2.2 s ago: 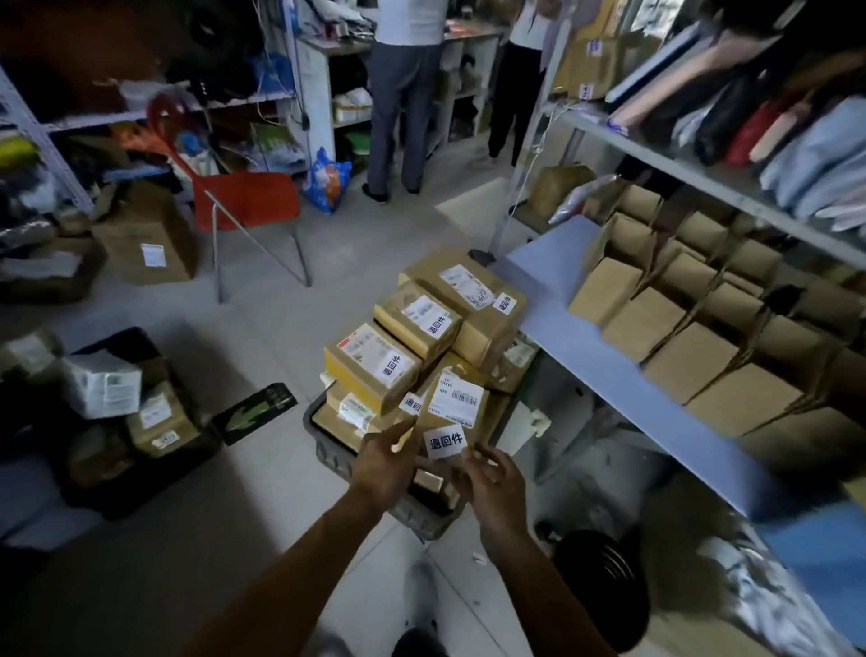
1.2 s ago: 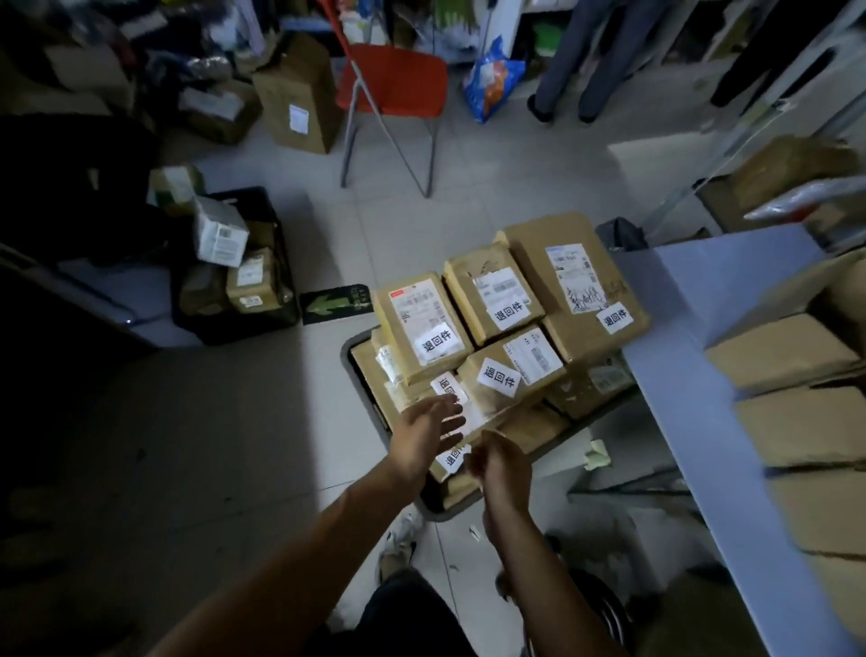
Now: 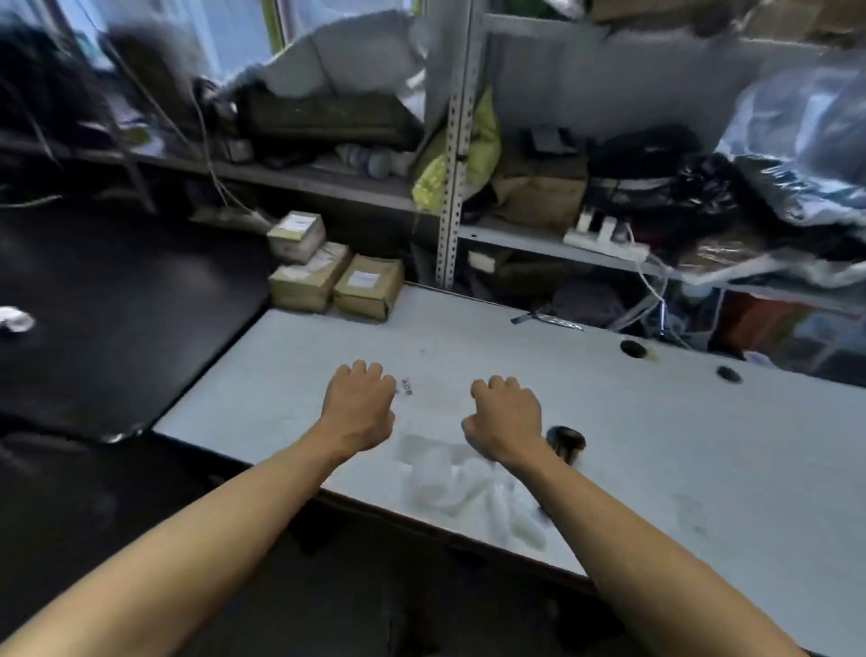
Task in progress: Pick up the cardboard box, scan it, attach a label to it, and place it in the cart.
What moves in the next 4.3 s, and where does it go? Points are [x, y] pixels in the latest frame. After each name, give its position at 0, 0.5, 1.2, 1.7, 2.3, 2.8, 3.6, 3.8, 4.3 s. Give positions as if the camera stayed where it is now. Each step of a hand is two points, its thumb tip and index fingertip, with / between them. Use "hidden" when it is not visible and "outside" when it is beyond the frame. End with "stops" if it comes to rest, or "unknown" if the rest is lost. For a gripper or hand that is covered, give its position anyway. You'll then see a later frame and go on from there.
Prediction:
small narrow cardboard box: [296, 234] [296, 234] [295, 224] [366, 255] [490, 377] [442, 338] [430, 350] stops
black handheld barcode scanner: [563, 450] [563, 450] [563, 450] [563, 450] [563, 455] [486, 348] [488, 341] [494, 345] [498, 344]
left hand: [385, 403]/[380, 390] [321, 294]/[318, 294] [282, 237]/[269, 223] [353, 252]/[341, 256] [476, 377]/[464, 374] [433, 340]/[420, 340] [420, 350]/[407, 349] stops
right hand: [473, 413]/[478, 391] [389, 302]/[392, 297] [293, 251]/[303, 230] [374, 269]/[382, 259] [535, 450]/[560, 466] [470, 336]/[469, 349] [476, 334]/[478, 349] [481, 340]/[485, 355] [486, 343]/[489, 359]

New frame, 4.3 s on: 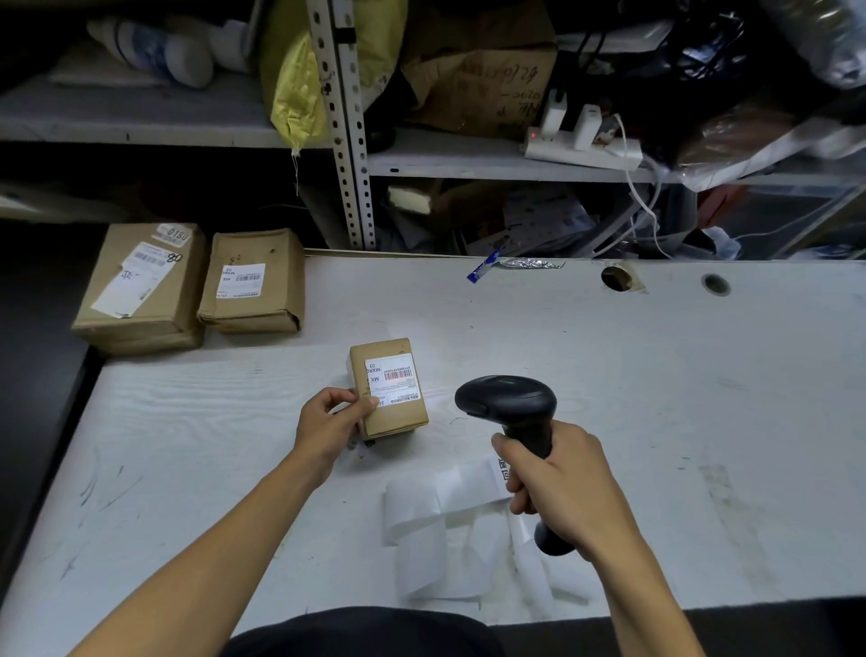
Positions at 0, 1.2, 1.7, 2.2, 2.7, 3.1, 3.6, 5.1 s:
small narrow cardboard box: [388, 389] [385, 389] [385, 389] [385, 389] [385, 389] [385, 389] [385, 389] outside
black handheld barcode scanner: [520, 432] [603, 471] [590, 486] stops
white label roll with trailing backing paper: [494, 478] [494, 478] [499, 473] [485, 455] [497, 482] [501, 478] stops
white sticker with black characters: hidden hidden hidden hidden [444, 423] [429, 464] [409, 437] outside
left hand: [374, 401]/[357, 406] [495, 462]/[477, 423] [522, 495]/[509, 452] [486, 478]/[477, 442] [424, 419]/[432, 434] [421, 467]/[426, 449] [397, 445]/[395, 439] outside
right hand: [503, 440]/[516, 470] [588, 454]/[591, 495] [543, 481]/[544, 470] [483, 450]/[487, 436] [481, 478]/[500, 461] [432, 452]/[417, 439] [410, 431]/[421, 443] outside

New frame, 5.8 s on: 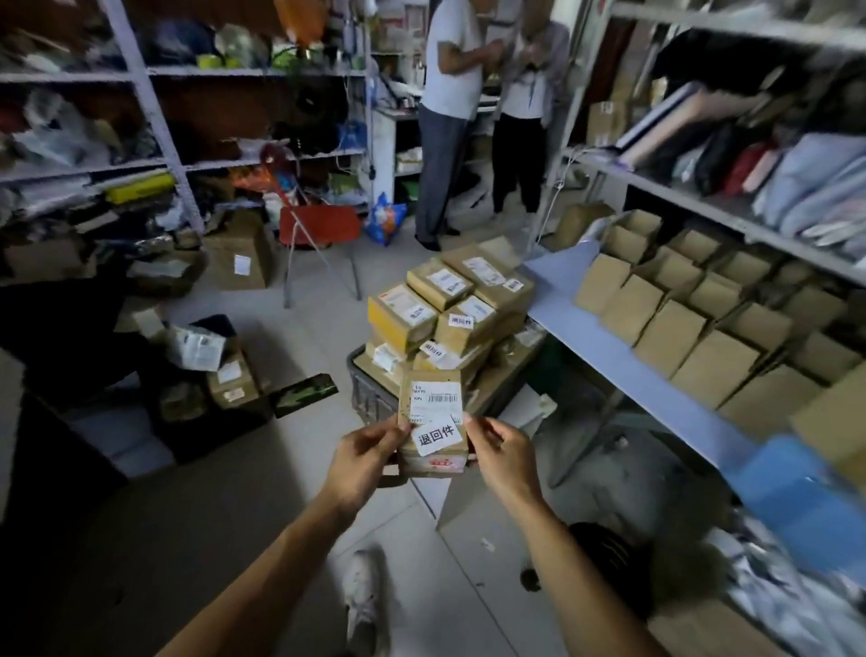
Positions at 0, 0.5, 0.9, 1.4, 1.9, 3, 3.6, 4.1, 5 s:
small narrow cardboard box: [433, 423] [435, 345] [443, 347] [445, 349] [445, 349] hidden hidden hidden hidden
white sticker with black characters: [436, 435] [447, 354] [460, 352] [464, 347] [464, 347] hidden hidden hidden hidden
left hand: [404, 423]/[412, 426] [430, 351]/[414, 350] [437, 359]/[428, 352] [437, 361]/[440, 358] [318, 481]/[321, 490] unknown
right hand: [466, 418]/[462, 428] [456, 343]/[459, 343] [458, 351]/[472, 354] [481, 368]/[476, 373] [351, 460]/[351, 461] unknown

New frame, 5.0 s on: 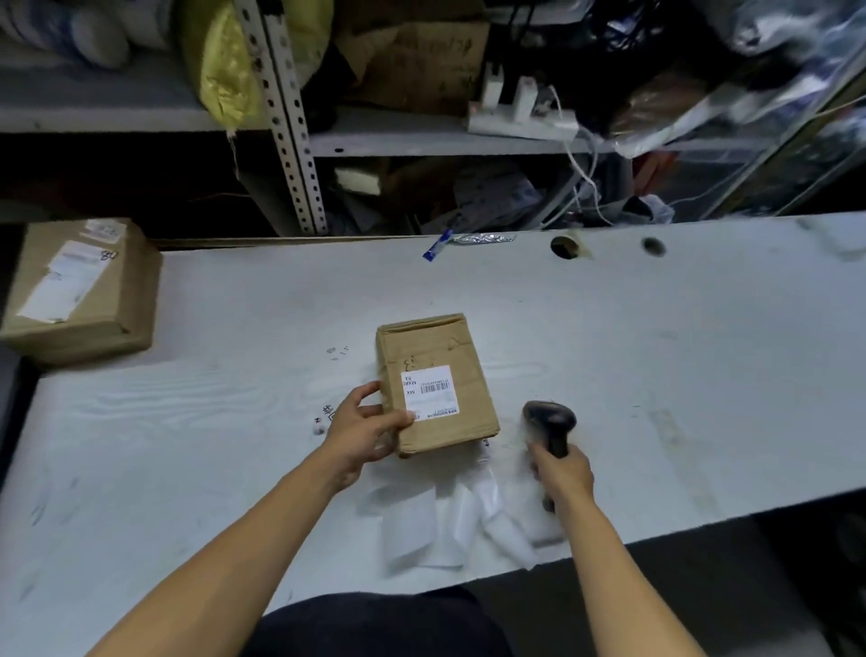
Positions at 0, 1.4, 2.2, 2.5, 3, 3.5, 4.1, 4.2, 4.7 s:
medium flat cardboard box: [436, 383] [274, 415] [276, 397] stops
black handheld barcode scanner: [552, 433] [360, 391] [370, 385] [486, 371] [551, 426] [553, 438] stops
white label roll with trailing backing paper: [476, 458] [476, 458] [476, 458] [476, 458] [474, 436] [450, 423] stops
left hand: [413, 418]/[387, 384] [252, 358]/[259, 347] [245, 342]/[241, 313] [342, 394]/[344, 375] [486, 455]/[465, 401] [453, 448]/[446, 389] [426, 423]/[425, 409] [419, 422]/[424, 415] [436, 439]/[430, 422]
right hand: [533, 441]/[544, 456] [376, 416]/[387, 408] [385, 411]/[394, 408] [476, 384]/[485, 401] [531, 458]/[573, 441] [462, 415]/[443, 423] [432, 412]/[432, 406] [437, 415]/[436, 409] [434, 417]/[438, 415]

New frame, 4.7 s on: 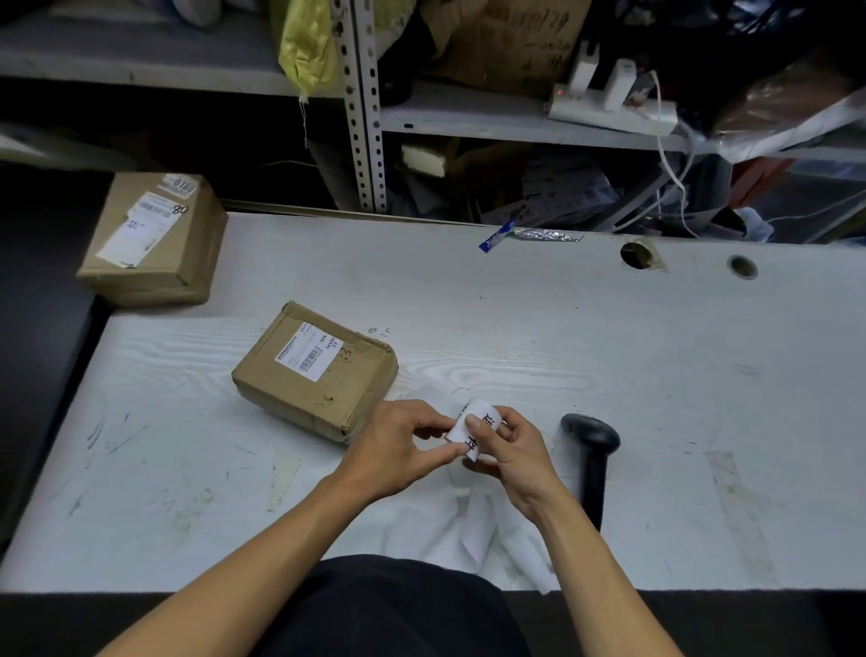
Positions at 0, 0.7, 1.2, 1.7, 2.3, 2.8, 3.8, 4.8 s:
medium flat cardboard box: [315, 371] [315, 371] [315, 371] [315, 371] [331, 369] [659, 586] hidden hidden
white label roll with trailing backing paper: [478, 428] [487, 432] [487, 442] [487, 452] stops
white sticker with black characters: hidden [406, 383] [353, 409] [337, 379] [340, 386] [653, 610] hidden hidden
left hand: [465, 442]/[462, 424] [383, 381]/[390, 379] [345, 424]/[354, 391] [326, 373]/[322, 358] [298, 360]/[286, 321] [639, 520]/[607, 423] unknown
right hand: [467, 420]/[471, 417] [469, 446]/[489, 428] [359, 410]/[348, 395] [339, 375]/[346, 396] [369, 373]/[395, 353] outside/[742, 646] unknown

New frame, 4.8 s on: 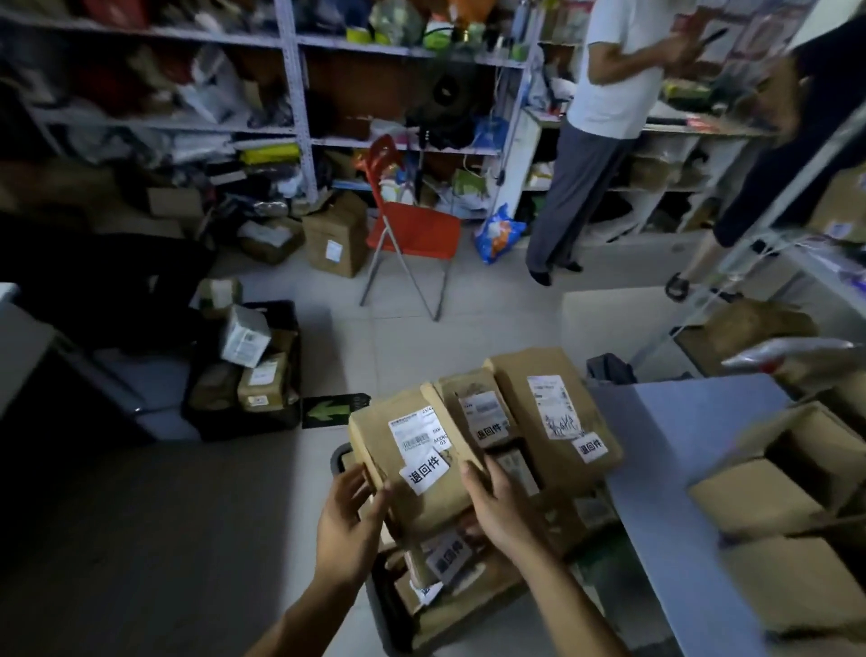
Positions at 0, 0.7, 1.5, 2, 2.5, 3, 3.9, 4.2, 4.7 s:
right hand: [460, 460]/[465, 448] [475, 466]/[496, 441] unknown

